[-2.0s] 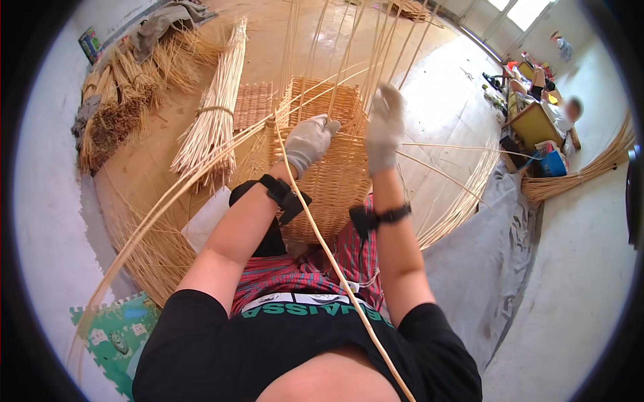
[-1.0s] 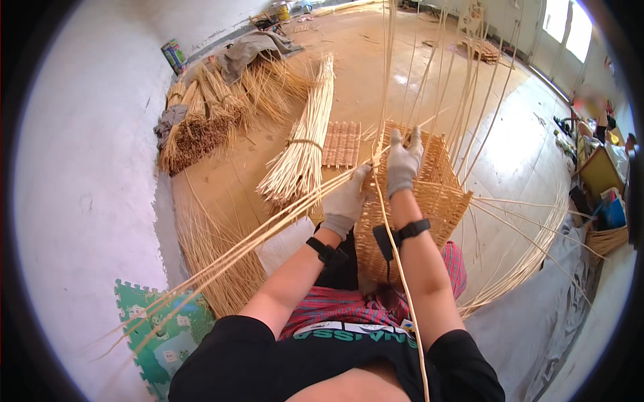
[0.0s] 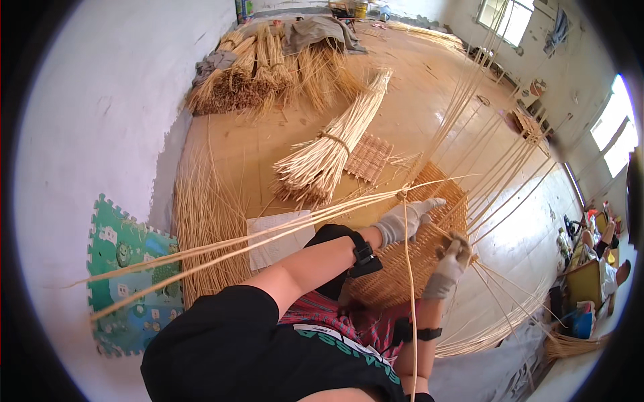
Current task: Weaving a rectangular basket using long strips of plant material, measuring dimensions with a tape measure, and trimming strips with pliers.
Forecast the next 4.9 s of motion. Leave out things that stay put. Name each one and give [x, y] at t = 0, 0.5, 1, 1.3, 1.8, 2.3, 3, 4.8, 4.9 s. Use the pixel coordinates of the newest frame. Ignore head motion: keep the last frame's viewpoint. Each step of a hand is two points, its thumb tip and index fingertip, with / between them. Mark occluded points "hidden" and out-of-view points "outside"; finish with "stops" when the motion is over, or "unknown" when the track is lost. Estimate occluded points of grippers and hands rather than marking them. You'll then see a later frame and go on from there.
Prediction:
left hand: [425, 221]/[439, 208] [440, 243]/[466, 235] [403, 223]/[402, 215] [389, 225]/[388, 210] [396, 211]/[402, 196] [405, 200]/[400, 196] [438, 216]/[427, 216] [425, 237]/[449, 221] [439, 251]/[465, 238]
right hand: [453, 239]/[454, 233] [482, 262]/[498, 258] [478, 260]/[486, 253] [368, 236]/[377, 217] [410, 247]/[412, 244] [447, 170]/[462, 154] [483, 193]/[499, 170] [481, 258]/[485, 256] [489, 251]/[491, 254]

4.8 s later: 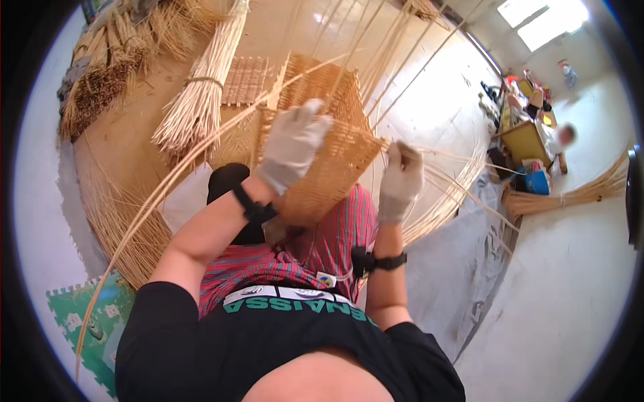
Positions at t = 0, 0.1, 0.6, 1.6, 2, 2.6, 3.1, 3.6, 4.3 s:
woven wicker basket: [320, 141] [311, 139] [306, 143] [310, 142] [311, 138] [309, 131] [293, 139] stops
left hand: [322, 140]/[341, 112] [345, 148]/[370, 125] [255, 107]/[247, 105] [278, 93]/[270, 99] [278, 113]/[260, 103] [334, 127]/[339, 107] [264, 99]/[257, 92] [265, 97]/[263, 91] [283, 112]/[290, 89]
right hand: [398, 142]/[402, 138] [404, 131]/[409, 133] [362, 131]/[367, 118] [319, 38]/[317, 12] [374, 122]/[372, 123] [347, 135]/[356, 115] [298, 52]/[303, 59] [307, 51]/[307, 46] [350, 115]/[342, 110]

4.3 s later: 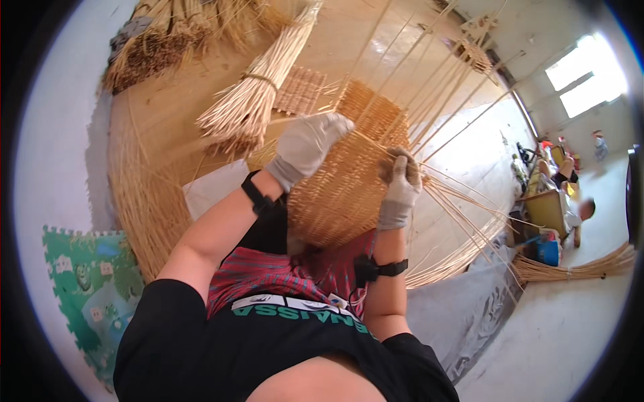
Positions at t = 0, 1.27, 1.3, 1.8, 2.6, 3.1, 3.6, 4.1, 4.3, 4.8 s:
woven wicker basket: [350, 169] [355, 162] [355, 161] [353, 165] [354, 182] [352, 183] [345, 190] [346, 159] [353, 161] [356, 169]
left hand: [344, 139]/[358, 120] [335, 133]/[326, 110] [335, 134]/[325, 109] [341, 118]/[323, 108] [331, 132]/[320, 102] [370, 123]/[377, 109] [362, 160]/[373, 138] [314, 227]/[342, 214] [314, 232]/[340, 215] [368, 320]/[387, 282]
right hand: [402, 157]/[397, 150] [375, 165]/[373, 158] [380, 162]/[377, 156] [411, 125]/[436, 113] [398, 194]/[415, 183] [372, 133]/[393, 127] [339, 313]/[331, 299] [330, 338]/[330, 322] [333, 340]/[335, 324] [350, 305]/[361, 297]

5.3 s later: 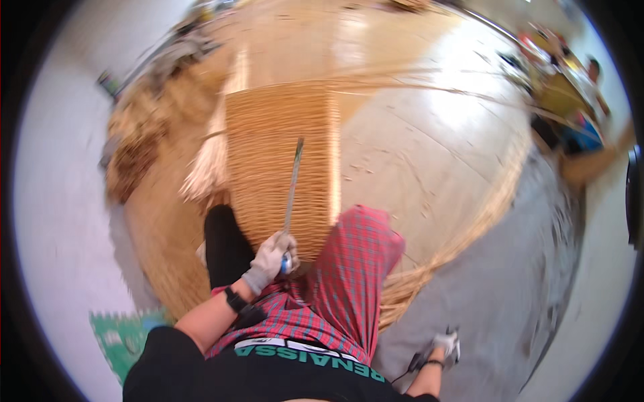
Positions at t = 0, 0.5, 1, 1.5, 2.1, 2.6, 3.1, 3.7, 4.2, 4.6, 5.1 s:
woven wicker basket: [282, 169] [282, 169] [282, 169] [282, 169] [282, 169] [282, 169] [286, 162] [283, 165] [282, 150] [283, 150] [286, 161]
blue tape measure: [286, 263] [294, 212] [296, 207] [303, 217] [308, 223] [307, 208] [316, 267] [317, 265] [298, 257] [290, 262] [297, 256]
red and white handled cutting pliers: [452, 335] [449, 328] [453, 286] [372, 286] [381, 242] [333, 194] [325, 152] stops
left hand: [286, 236]/[294, 245] [288, 182]/[298, 192] [287, 177]/[298, 188] [297, 187]/[305, 198] [302, 189]/[310, 200] [297, 181]/[308, 190] [311, 237]/[322, 245] [312, 241]/[317, 233] [290, 230]/[300, 238] [286, 234]/[295, 241] [291, 230]/[298, 231]
right hand: [446, 330]/[457, 328] [442, 333]/[451, 326] [441, 293]/[444, 289] [359, 296]/[361, 277] [371, 237]/[373, 224] [327, 199]/[350, 183] [324, 156]/[330, 152] [322, 152]/[329, 148] [324, 158]/[330, 151] [326, 158]/[333, 149] [327, 153]/[333, 147]

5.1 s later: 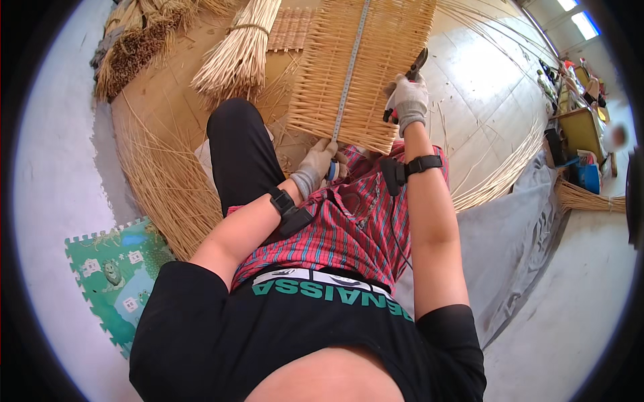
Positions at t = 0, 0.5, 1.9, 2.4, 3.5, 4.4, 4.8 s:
woven wicker basket: [360, 68] [361, 68] [357, 83] [361, 67] [348, 98] stops
blue tape measure: [332, 171] [333, 171] [358, 178] [349, 184] hidden hidden hidden
red and white handled cutting pliers: [412, 75] [411, 77] [409, 82] [411, 102] [460, 139] [443, 135] [427, 153]
left hand: [334, 141]/[339, 144] [335, 144]/[340, 148] [362, 151]/[368, 151] [362, 158]/[364, 169] [420, 79]/[427, 72] [415, 86]/[437, 75] [413, 88]/[428, 75]
right hand: [399, 77]/[403, 73] [399, 79]/[403, 76] [400, 75]/[402, 74] [396, 103]/[405, 98] [417, 128]/[406, 133] [410, 131]/[405, 136] [402, 153]/[397, 150]

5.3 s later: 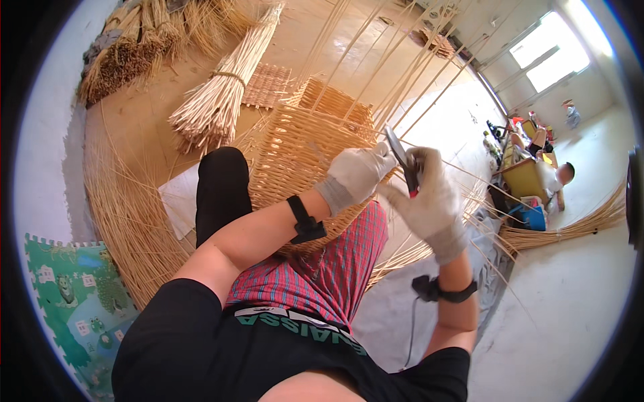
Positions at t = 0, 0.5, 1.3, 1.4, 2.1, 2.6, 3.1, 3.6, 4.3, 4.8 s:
woven wicker basket: [312, 161] [313, 161] [315, 155] [315, 155] [315, 155] [325, 172] [318, 174] [323, 174] [317, 173] [316, 175]
red and white handled cutting pliers: [408, 166] [376, 137] [405, 116] [405, 119] [412, 187] [393, 314] [392, 334] stops
left hand: [377, 170]/[386, 161] [364, 194]/[377, 187] [396, 174]/[400, 161] [399, 176]/[403, 164] [360, 197]/[368, 184] [338, 136]/[351, 122] [349, 122]/[346, 121] [341, 141]/[347, 136] [376, 148]/[373, 143] [369, 157]/[374, 148]
right hand: [392, 181]/[413, 164] [392, 144]/[401, 141] [427, 115]/[426, 107] [426, 116]/[426, 109] [414, 197]/[422, 190] [382, 318]/[397, 314] [380, 253]/[388, 244] [405, 151]/[405, 147] [402, 170]/[403, 165] [390, 179]/[403, 168]

